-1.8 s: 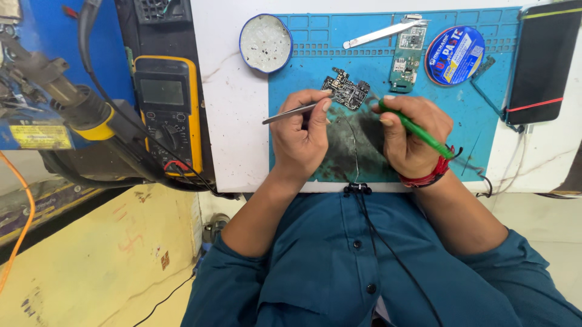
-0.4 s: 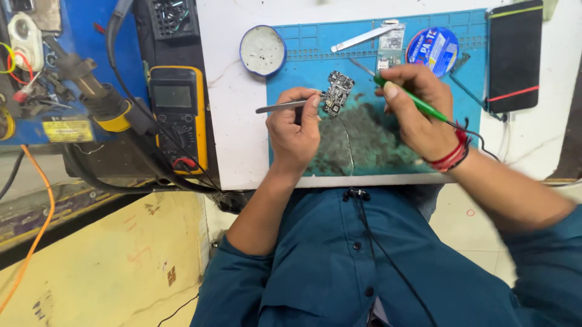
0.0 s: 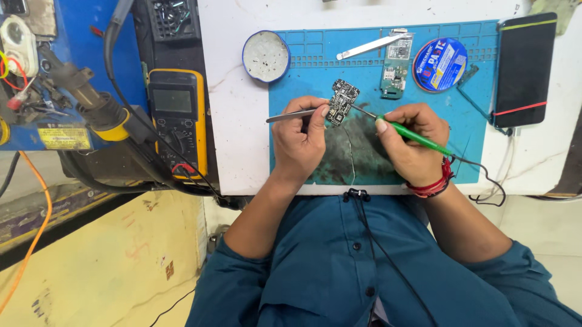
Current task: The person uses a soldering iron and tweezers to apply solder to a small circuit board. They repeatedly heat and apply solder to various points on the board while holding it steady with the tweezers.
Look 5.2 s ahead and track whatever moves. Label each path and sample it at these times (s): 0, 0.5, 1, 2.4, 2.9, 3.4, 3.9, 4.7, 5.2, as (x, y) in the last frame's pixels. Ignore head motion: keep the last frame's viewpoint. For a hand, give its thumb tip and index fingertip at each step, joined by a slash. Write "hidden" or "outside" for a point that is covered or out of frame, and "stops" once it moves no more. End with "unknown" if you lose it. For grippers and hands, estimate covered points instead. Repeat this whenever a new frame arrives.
green soldering iron: (402, 131) (396, 131) (396, 132) (421, 122) (419, 120) (419, 124) (411, 123) (400, 129) (399, 130)
left hand: (324, 106)/(322, 103) (323, 104)/(321, 101) (324, 105)/(321, 102) outside outside outside (367, 145)/(361, 134) (342, 119)/(332, 90) (342, 118)/(332, 91)
right hand: (382, 122)/(391, 118) (375, 120)/(384, 118) (374, 121)/(383, 119) (400, 123)/(401, 119) (404, 122)/(404, 117) (402, 120)/(405, 115) (392, 118)/(398, 111) (378, 123)/(387, 118) (379, 124)/(386, 118)

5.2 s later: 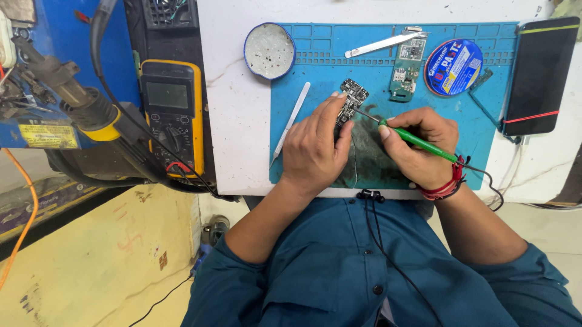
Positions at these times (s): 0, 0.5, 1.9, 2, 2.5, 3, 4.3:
small black circuit board: (350, 100) (351, 99) (350, 100) (353, 102) (356, 110) (352, 108) (351, 105)
left hand: (350, 123)/(341, 95) (350, 123)/(341, 95) (349, 123)/(342, 94) (345, 125)/(344, 96) (353, 125)/(343, 90) (362, 127)/(338, 86) (356, 124)/(337, 87)
right hand: (386, 128)/(393, 123) (386, 128)/(394, 123) (392, 125)/(402, 120) (396, 122)/(405, 119) (391, 126)/(400, 126) (395, 129)/(404, 125) (384, 129)/(391, 124)

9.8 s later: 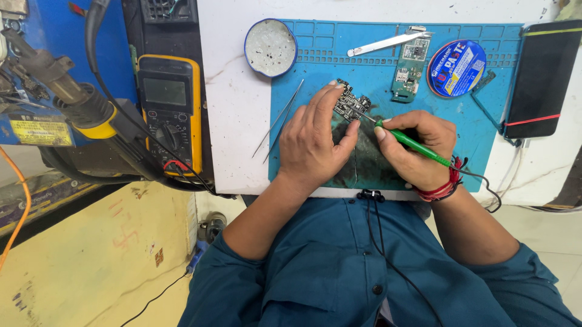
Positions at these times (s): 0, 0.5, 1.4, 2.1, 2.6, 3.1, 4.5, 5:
green soldering iron: (403, 138) (403, 137) (439, 156) (409, 139) (401, 142) stops
right hand: (382, 130)/(387, 124) (382, 129)/(388, 123) (419, 139)/(428, 139) (391, 132)/(398, 125) (380, 130)/(386, 128) stops

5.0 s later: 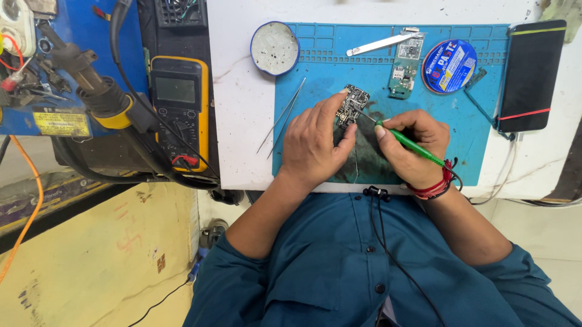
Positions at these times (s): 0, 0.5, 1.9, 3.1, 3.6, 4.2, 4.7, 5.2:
left hand: (352, 127)/(341, 92) (352, 128)/(342, 92) (339, 126)/(345, 91) (338, 123)/(345, 90) (332, 122)/(344, 90) (349, 122)/(341, 86) stops

